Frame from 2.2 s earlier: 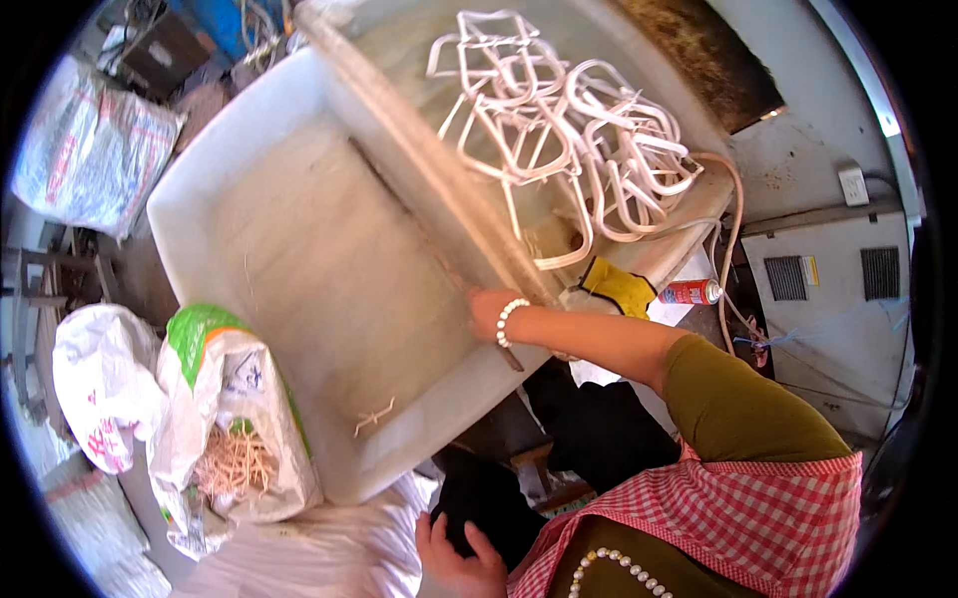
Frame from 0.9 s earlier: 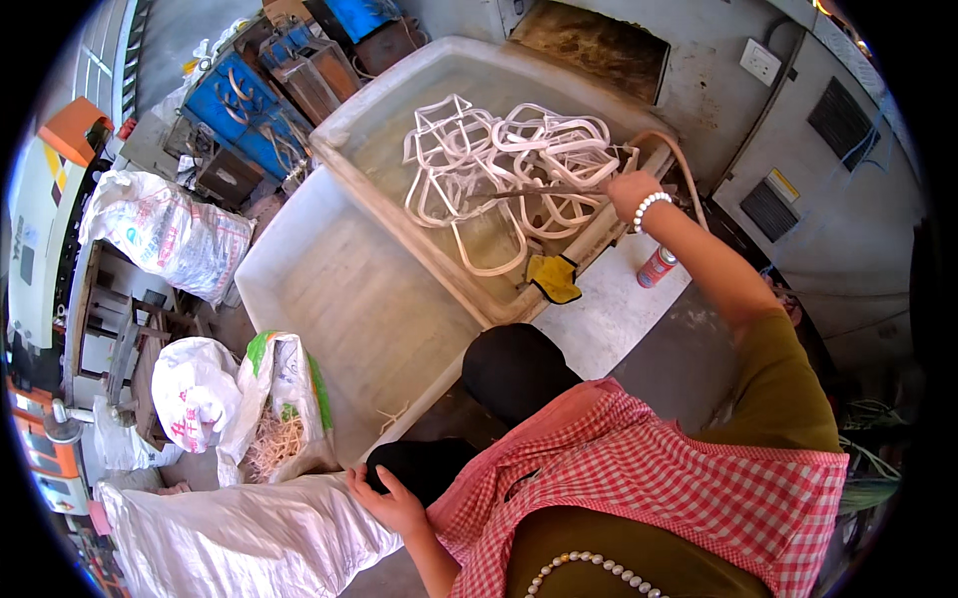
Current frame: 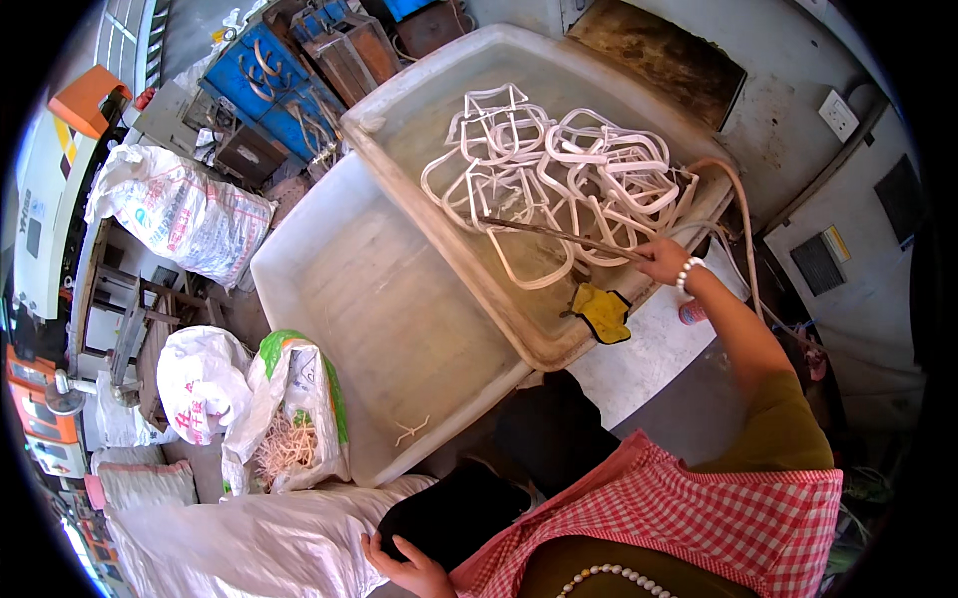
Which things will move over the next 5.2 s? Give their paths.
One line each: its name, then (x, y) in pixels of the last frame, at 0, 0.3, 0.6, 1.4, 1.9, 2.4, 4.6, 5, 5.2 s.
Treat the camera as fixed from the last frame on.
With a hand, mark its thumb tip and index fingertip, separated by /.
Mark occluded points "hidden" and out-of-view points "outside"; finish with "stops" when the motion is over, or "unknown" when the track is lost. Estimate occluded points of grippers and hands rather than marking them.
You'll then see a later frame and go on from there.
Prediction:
long wooden stick: (569, 238) (561, 234) (536, 204) (539, 158) (515, 211) (604, 275) (561, 121) (536, 63) (509, 160)
small bunch of pink plastic handles: (494, 206) (492, 209) (488, 205) (456, 148) (345, 209) (426, 351) stops
bunch of pink plastic handles: (501, 127) (501, 127) (501, 127) (501, 127) (501, 127) (501, 127) (450, 103) (325, 117) (307, 223)
right hand: (639, 267)/(632, 255) (640, 281)/(634, 271) (590, 238)/(587, 235) (617, 224)/(609, 213) (664, 274)/(640, 245) (732, 276)/(708, 257) (649, 181)/(641, 173) (727, 166)/(702, 140) (721, 225)/(696, 194)

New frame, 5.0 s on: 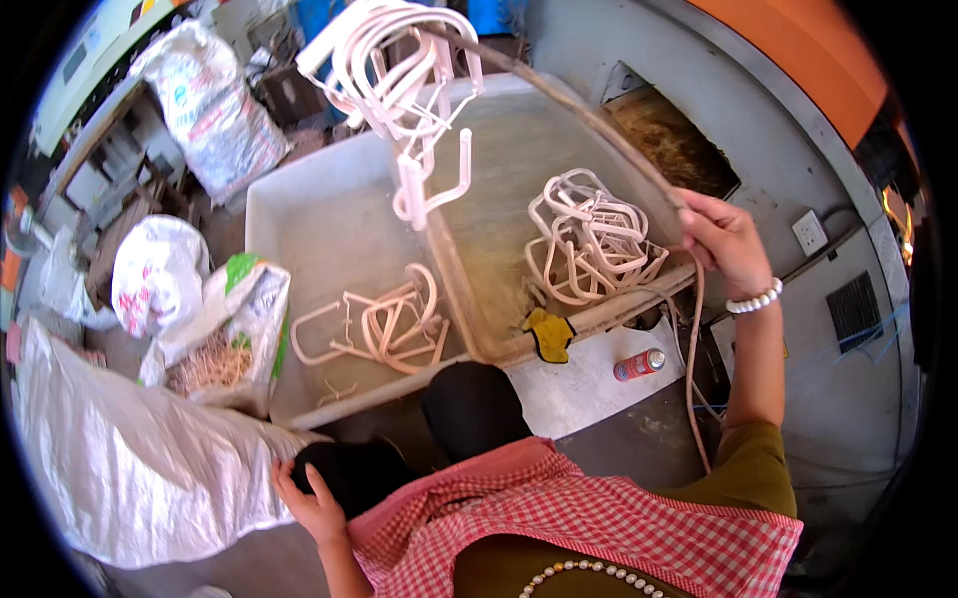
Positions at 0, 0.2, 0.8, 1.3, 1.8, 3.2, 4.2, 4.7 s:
long wooden stick: (576, 108) (531, 163) (663, 224) (700, 278) (682, 289) (598, 276) (579, 285) (518, 279)
bunch of pink plastic handles: (397, 82) (338, 159) (362, 323) stops
tangle of pink plastic handles: (590, 239) (590, 239) (590, 239) (590, 239) (590, 239) (549, 232) (529, 228) (529, 229)
right hand: (684, 217)/(672, 198) (668, 253)/(655, 230) (758, 306)/(755, 288) (753, 313)/(752, 307) (717, 343)/(716, 342) (650, 341)/(652, 334) (630, 365)/(633, 352) (568, 325)/(566, 319)

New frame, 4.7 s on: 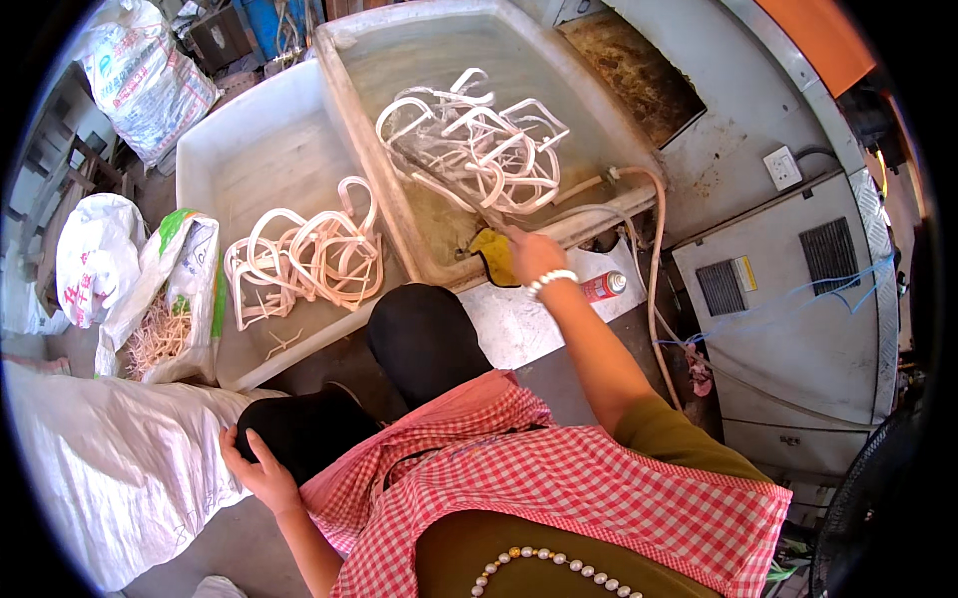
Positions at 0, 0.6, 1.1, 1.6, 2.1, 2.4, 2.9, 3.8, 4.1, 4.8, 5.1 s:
long wooden stick: (461, 197) (527, 175) (468, 146) (514, 220) (472, 197) (513, 184) (494, 185) (591, 191) (543, 192) (518, 165) (505, 175)
tangle of pink plastic handles: (473, 147) (467, 140) (457, 128) (455, 119) (456, 118) (451, 116) (453, 103) (446, 93) stops
right hand: (519, 245)/(516, 240) (583, 243)/(583, 239) (509, 195)/(506, 189) (569, 286)/(569, 271) (534, 256)/(527, 241) (568, 262)/(566, 252) (551, 249)/(550, 239) (621, 272)/(623, 261) (580, 260)/(584, 256) (559, 231)/(557, 226) (535, 221)/(531, 224)

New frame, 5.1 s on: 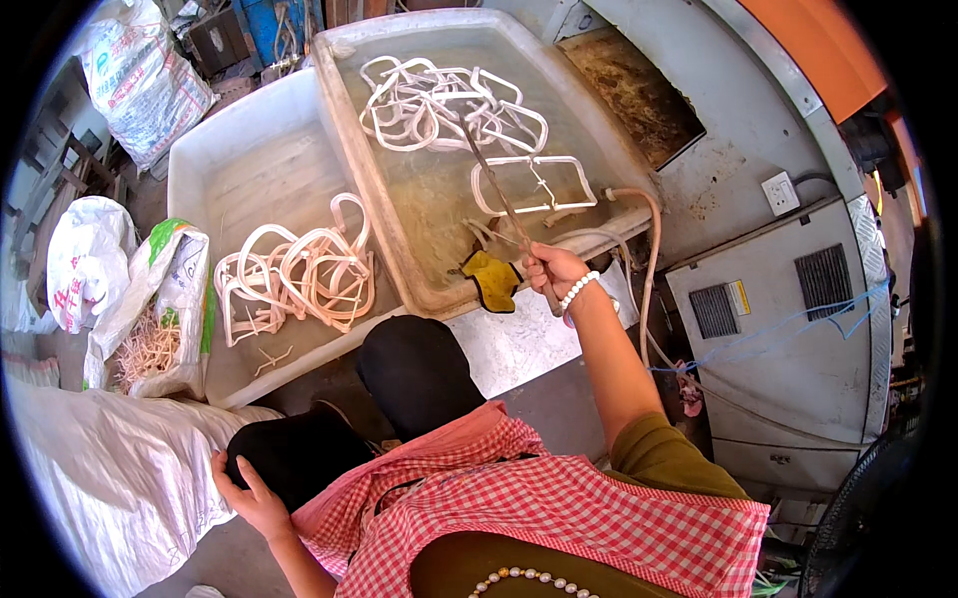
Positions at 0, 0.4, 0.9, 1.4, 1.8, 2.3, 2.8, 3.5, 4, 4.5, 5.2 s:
long wooden stick: (501, 197) (451, 194) (494, 202) (480, 166) (495, 150) (523, 105) (517, 159) (550, 38) (446, 250) (540, 162) (507, 158)
tangle of pink plastic handles: (445, 106) (441, 103) (442, 99) (444, 99) (441, 94) (419, 93) (419, 93) (419, 93) (419, 93) (419, 93) (429, 91)
small cluster of pink plastic handles: hidden hidden hidden hidden (511, 115) (500, 45) (485, 102) (380, 173) (272, 271) stops
right hand: (531, 245)/(526, 248) (478, 246)/(480, 251) (519, 239)/(507, 243) (494, 184)/(496, 187) (491, 193)/(485, 198) (537, 188)/(532, 178) (535, 216)/(531, 209) (595, 145)/(586, 120) (576, 289)/(558, 262) (646, 240)/(639, 221) (560, 193)/(553, 186)

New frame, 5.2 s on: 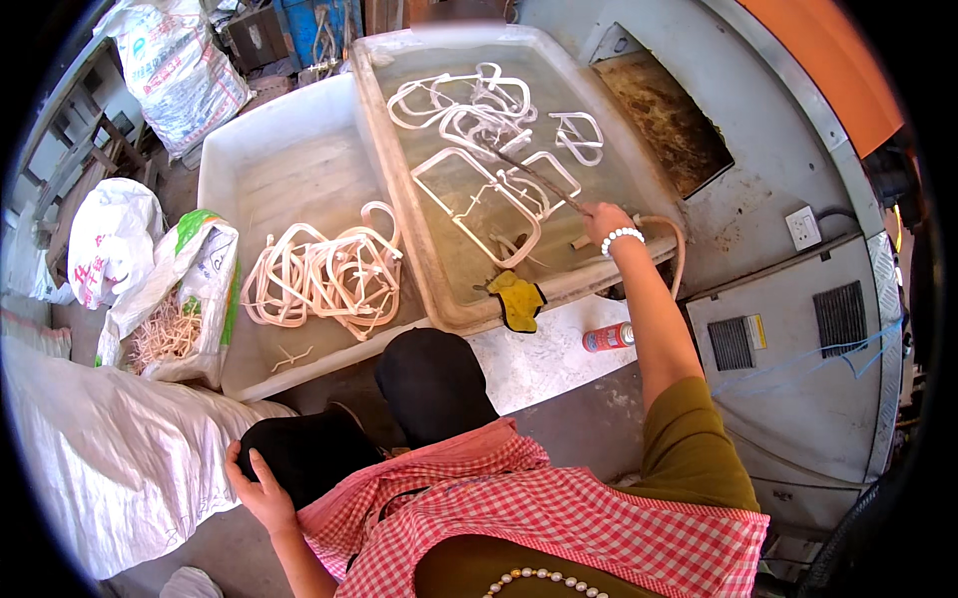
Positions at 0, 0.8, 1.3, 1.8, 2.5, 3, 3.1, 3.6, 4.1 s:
long wooden stick: (539, 179) (525, 182) (551, 170) (524, 183) (562, 269) (584, 245) (600, 243) (611, 218) (652, 222)
pair of pink plastic handles: (539, 184) (539, 184) (539, 184) (539, 184) (539, 184) (562, 173) (575, 167) (579, 181) (635, 150)
right hand: (589, 218)/(582, 210) (570, 240)/(565, 233) (576, 238)/(569, 230) (550, 231)/(547, 225) (590, 312)/(583, 318) (584, 290)/(579, 297) (596, 289)/(591, 295) (613, 243)/(605, 250) (643, 295)/(639, 283)

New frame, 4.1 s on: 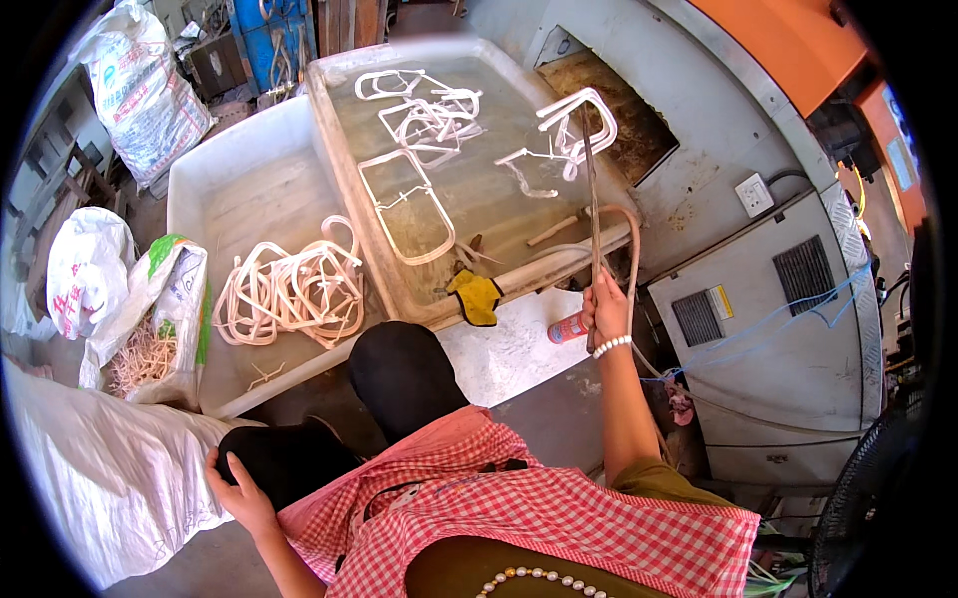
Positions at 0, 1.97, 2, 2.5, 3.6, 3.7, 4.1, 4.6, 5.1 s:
long wooden stick: (593, 202) (327, 204) (327, 224) (265, 307) (213, 255) stops
pair of pink plastic handles: (566, 135) (260, 284) (257, 298) (273, 313) hidden hidden hidden hidden hidden
stack of pink U-shaped handles: hidden hidden hidden hidden hidden hidden (272, 261) (235, 252) (275, 289)
left hand: (227, 458)/(214, 452) (199, 408)/(189, 396) (196, 398)/(187, 386) (229, 330)/(218, 325) (276, 316)/(263, 302) (276, 317)/(262, 302) (257, 312)/(243, 298) (191, 294)/(213, 294) (197, 308)/(213, 319)
right hand: (597, 277)/(593, 266) (512, 162)/(483, 140) (476, 186)/(445, 169) (531, 236)/(505, 218) (281, 322)/(278, 317) (282, 324)/(279, 318) (280, 285)/(279, 279) (265, 314)/(256, 309) (302, 365)/(281, 349)

